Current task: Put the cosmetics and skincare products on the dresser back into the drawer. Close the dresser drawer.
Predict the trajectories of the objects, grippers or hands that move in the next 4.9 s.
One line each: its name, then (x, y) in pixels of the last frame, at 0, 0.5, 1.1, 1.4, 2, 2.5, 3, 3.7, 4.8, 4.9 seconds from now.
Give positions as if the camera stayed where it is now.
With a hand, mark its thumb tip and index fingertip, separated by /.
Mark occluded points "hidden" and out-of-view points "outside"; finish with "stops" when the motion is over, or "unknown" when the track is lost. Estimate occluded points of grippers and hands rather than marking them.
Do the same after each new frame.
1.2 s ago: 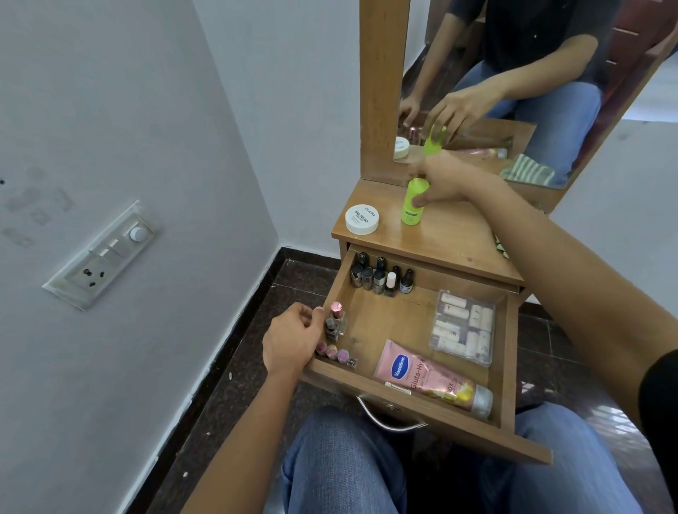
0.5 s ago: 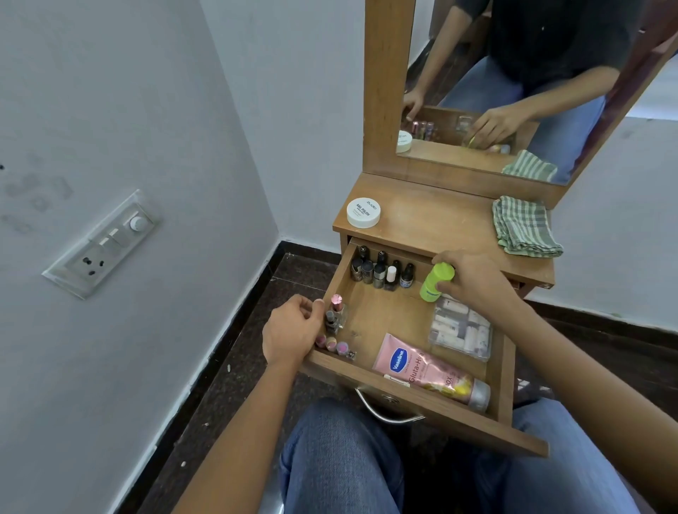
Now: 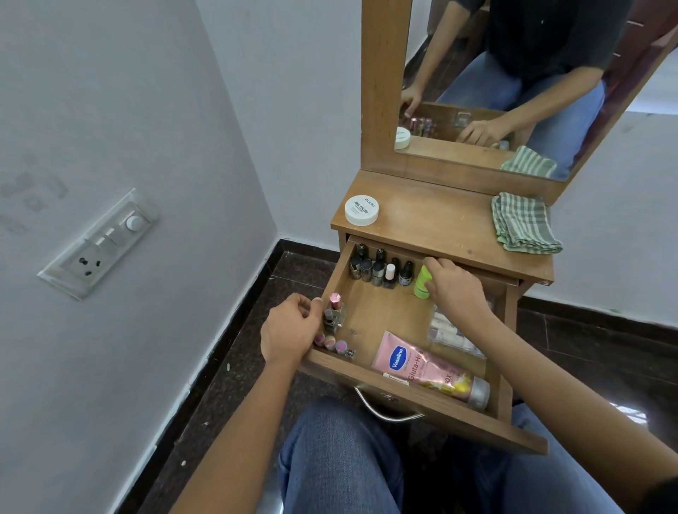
round white jar: (361, 210) (361, 210) (361, 210) (361, 210) (360, 209) (374, 268) (367, 306) (354, 297) (444, 340) (444, 340)
left hand: (315, 296)/(311, 307) (315, 295)/(311, 307) (315, 295)/(311, 307) (315, 296)/(311, 307) (316, 295)/(311, 306) (316, 295)/(313, 307) (316, 295)/(311, 307) (315, 295)/(310, 307) (344, 328)/(334, 305) (355, 338)/(338, 304)
right hand: (433, 283)/(429, 261) (439, 299)/(429, 269) (442, 275)/(433, 261) (433, 280)/(431, 261) (344, 219)/(375, 192) (364, 285)/(382, 248) (367, 328)/(373, 288) (367, 310)/(365, 285) (436, 412)/(444, 352) (436, 412)/(447, 352)

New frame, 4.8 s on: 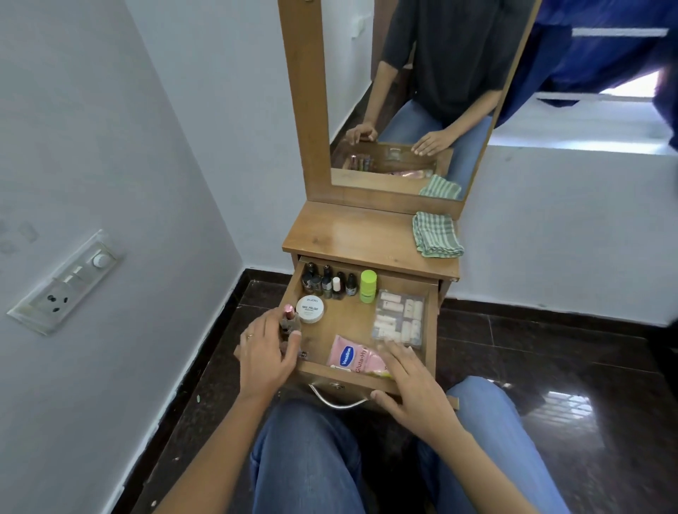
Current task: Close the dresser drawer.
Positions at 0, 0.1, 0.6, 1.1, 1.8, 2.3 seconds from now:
wooden drawer with metal handle: (355, 335) (355, 335) (360, 314) (369, 284) (370, 272) (373, 269)
left hand: (294, 330)/(285, 313) (303, 338)/(289, 313) (326, 310)/(309, 291) (356, 274)/(340, 258) (360, 265)/(346, 247) (356, 195)/(348, 169)
right hand: (370, 389)/(376, 341) (371, 389)/(379, 341) (378, 352)/(405, 308) (388, 294)/(425, 250) (396, 279)/(420, 231) (434, 188)/(463, 143)

